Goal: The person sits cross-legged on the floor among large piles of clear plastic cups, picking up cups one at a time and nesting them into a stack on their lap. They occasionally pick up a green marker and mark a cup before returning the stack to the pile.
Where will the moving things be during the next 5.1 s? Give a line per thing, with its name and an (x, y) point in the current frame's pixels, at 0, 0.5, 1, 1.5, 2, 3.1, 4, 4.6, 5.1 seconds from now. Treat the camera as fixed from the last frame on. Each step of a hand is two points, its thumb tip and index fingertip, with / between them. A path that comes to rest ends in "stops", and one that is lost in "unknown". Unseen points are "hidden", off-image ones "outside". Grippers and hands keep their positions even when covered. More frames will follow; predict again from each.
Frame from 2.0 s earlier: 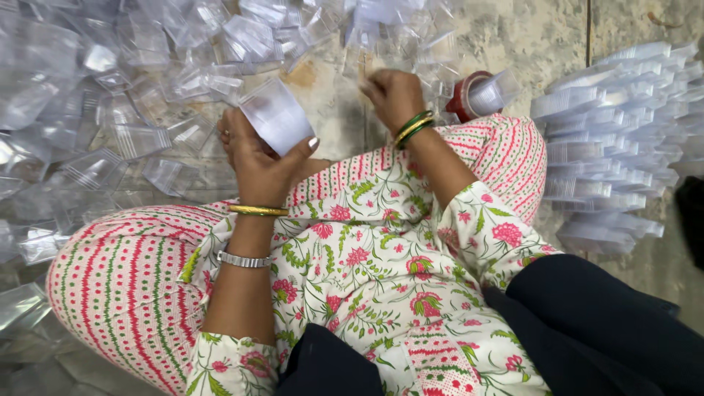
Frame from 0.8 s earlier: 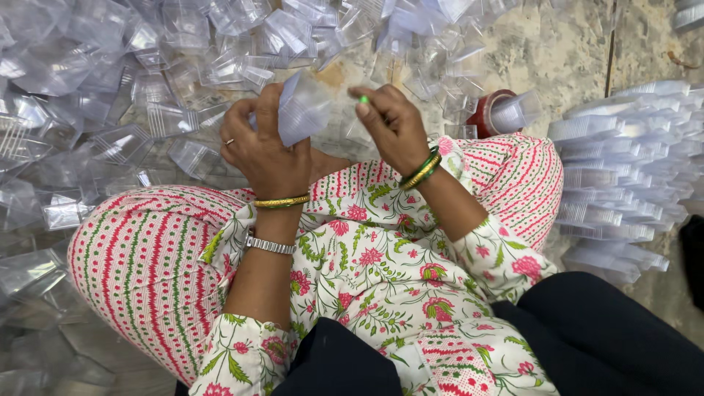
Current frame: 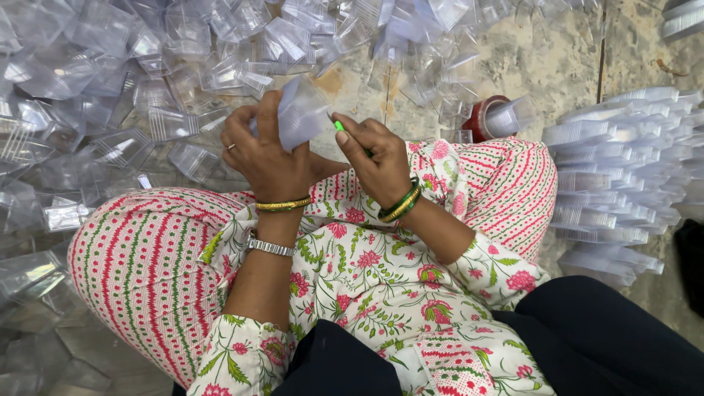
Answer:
tall stack of clear plastic cups: (303, 112) (322, 121) (351, 134) (363, 138) (315, 107) (283, 124) (299, 129) (316, 120) (324, 134)
green utility knife: (343, 131) (383, 128) (400, 143) (414, 130) (388, 125) (335, 154) (336, 142) (363, 154) (363, 154)
short stack of small clear cups: hidden hidden hidden hidden hidden hidden hidden (391, 44) (394, 91)
left hand: (304, 134)/(275, 92) (320, 142)/(301, 97) (356, 159)/(309, 94) (321, 121)/(342, 121) (306, 127)/(309, 101) (220, 121)/(274, 97) (241, 109)/(291, 88) (277, 85)/(304, 76) (306, 100)/(314, 88)
right hand: (339, 135)/(336, 114) (361, 120)/(359, 93) (377, 153)/(369, 111) (394, 162)/(374, 95) (362, 130)/(365, 94) (337, 162)/(331, 140) (355, 115)/(353, 100) (385, 59)/(396, 32) (404, 92)/(403, 72)

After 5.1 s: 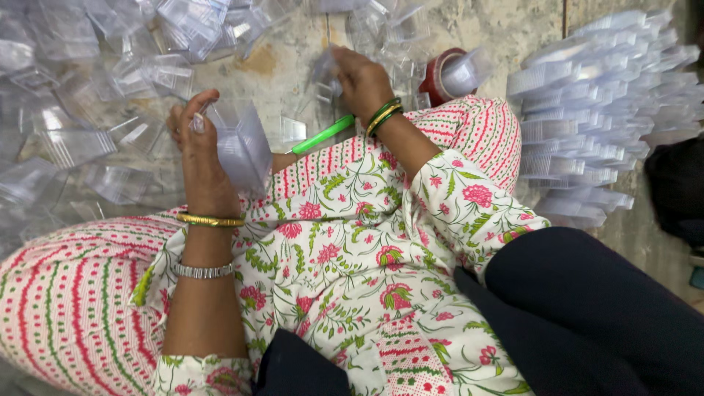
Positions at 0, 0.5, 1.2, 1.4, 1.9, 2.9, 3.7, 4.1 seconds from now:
tall stack of clear plastic cups: (241, 148) (289, 162) (327, 180) (330, 183) (329, 176) (327, 175) (353, 225) (458, 177)
short stack of small clear cups: (324, 75) (361, 89) (358, 91) (358, 91) (355, 92) (354, 112) stops
clear plastic cup: hidden hidden (386, 88) (391, 93) (342, 151) hidden hidden hidden
left hand: (207, 118)/(219, 98) (275, 140)/(271, 108) (329, 177)/(318, 141) (338, 183)/(324, 144) (335, 177)/(318, 139) (337, 177)/(307, 136) (317, 179)/(360, 170) (314, 191)/(307, 175)
right hand: (338, 72)/(333, 50) (374, 80)/(375, 75) (392, 82)/(395, 86) (393, 87)/(389, 86) (354, 116)/(352, 104) (358, 175)/(333, 154) (394, 305)/(421, 195) (455, 236)/(513, 141)

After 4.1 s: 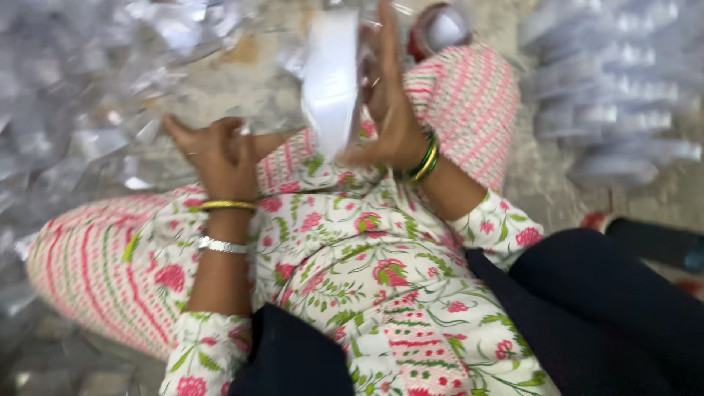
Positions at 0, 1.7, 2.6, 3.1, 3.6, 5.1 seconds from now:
tall stack of clear plastic cups: (332, 82) (593, 121) hidden hidden hidden hidden
short stack of clear plastic cups: hidden hidden hidden (649, 109) (544, 91) (178, 218)
left hand: (242, 136)/(234, 120) (240, 147)/(222, 159) (238, 204)/(210, 215) (244, 218)/(221, 230) (472, 153)/(470, 133) (149, 219)/(159, 199)
right hand: (347, 153)/(391, 32) (573, 93)/(600, 108) unknown

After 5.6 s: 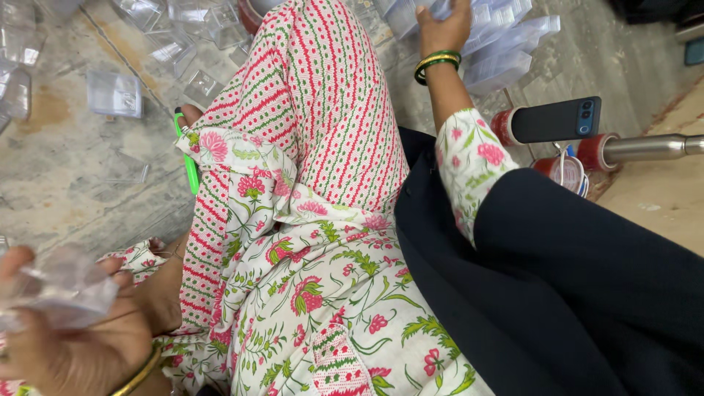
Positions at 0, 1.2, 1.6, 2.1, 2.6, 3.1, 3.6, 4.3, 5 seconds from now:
short stack of clear plastic cups: (64, 291) (290, 223) (304, 231) (280, 221) (269, 231) (96, 233) outside outside outside
clear plastic cup: hidden hidden hidden (367, 119) (448, 25) hidden hidden hidden hidden
left hand: (27, 311)/(29, 269) (286, 225)/(271, 179) (303, 233)/(290, 185) (270, 219)/(271, 187) (235, 222)/(244, 218) (75, 258)/(72, 240) outside outside outside
right hand: outside (313, 254)/(270, 203) (336, 258)/(299, 209) (390, 137)/(390, 92) (428, 9)/(453, 7) (326, 43)/(330, 21) (146, 132)/(111, 121) outside (36, 88)/outside

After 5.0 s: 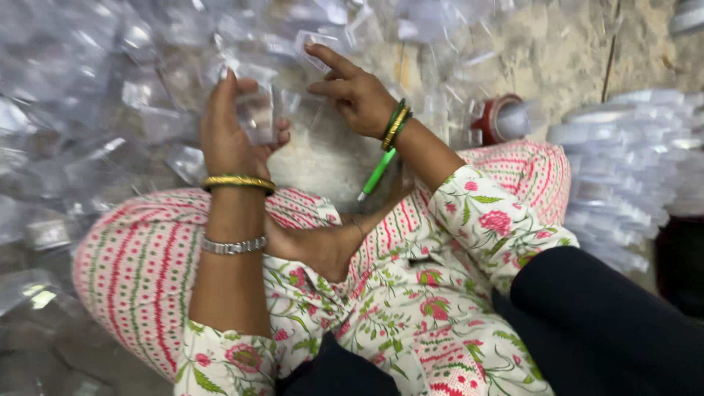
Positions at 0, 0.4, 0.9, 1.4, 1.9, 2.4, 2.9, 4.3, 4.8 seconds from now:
short stack of clear plastic cups: (257, 113) (271, 125) (286, 134) (299, 124) (299, 135) (297, 133) (294, 140) (310, 138) (367, 186)
small clear plastic cup: (319, 49) (322, 142) (348, 135) (348, 113) (348, 113) (348, 113) (348, 113) hidden hidden
small clear plastic cup: hidden (321, 174) (321, 174) (321, 174) (323, 174) (340, 138) (330, 157) (407, 149) (407, 149)
left hand: (222, 76)/(245, 86) (247, 82)/(257, 95) (273, 90)/(275, 105) (288, 80)/(288, 93) (296, 97)/(289, 108) (313, 101)/(296, 107) (315, 127)/(290, 118) (324, 105)/(311, 116) (377, 152)/(367, 156)
right hand: (345, 96)/(314, 85) (376, 117)/(374, 106) (357, 131)/(360, 128) (372, 113)/(379, 111) (329, 159)/(334, 147) (371, 109)/(370, 102) (329, 148)/(331, 134) (393, 93)/(401, 100) (413, 105)/(416, 96)

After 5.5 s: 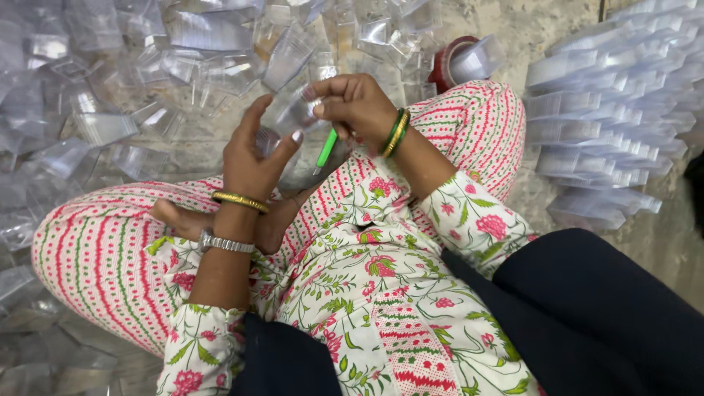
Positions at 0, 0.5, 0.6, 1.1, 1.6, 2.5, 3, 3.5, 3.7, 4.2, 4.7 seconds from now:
short stack of clear plastic cups: (271, 141) (289, 134) (288, 132) (269, 144) (260, 144) (275, 138) (281, 132) (272, 133) (278, 133) (280, 135) (280, 146)
clear plastic cup: (297, 110) (308, 117) (308, 114) (376, 51) hidden hidden hidden hidden hidden hidden hidden
clear plastic cup: hidden hidden hidden hidden hidden (320, 48) (285, 102) hidden hidden hidden hidden
left hand: (296, 139)/(271, 100) (304, 144)/(295, 103) (303, 143)/(294, 104) (272, 116)/(251, 102) (266, 119)/(260, 110) (289, 122)/(272, 96) (293, 126)/(275, 105) (284, 130)/(257, 114) (289, 129)/(265, 112) (281, 118)/(276, 98) (257, 104)/(282, 103)
right hand: (320, 111)/(309, 99) (323, 115)/(313, 112) (326, 112)/(316, 109) (385, 45)/(386, 33) (327, 62)/(332, 45) (343, 43)/(342, 40) (305, 114)/(298, 101) (323, 85)/(324, 75) (330, 85)/(324, 75) (313, 122)/(301, 116) (310, 121)/(292, 111)

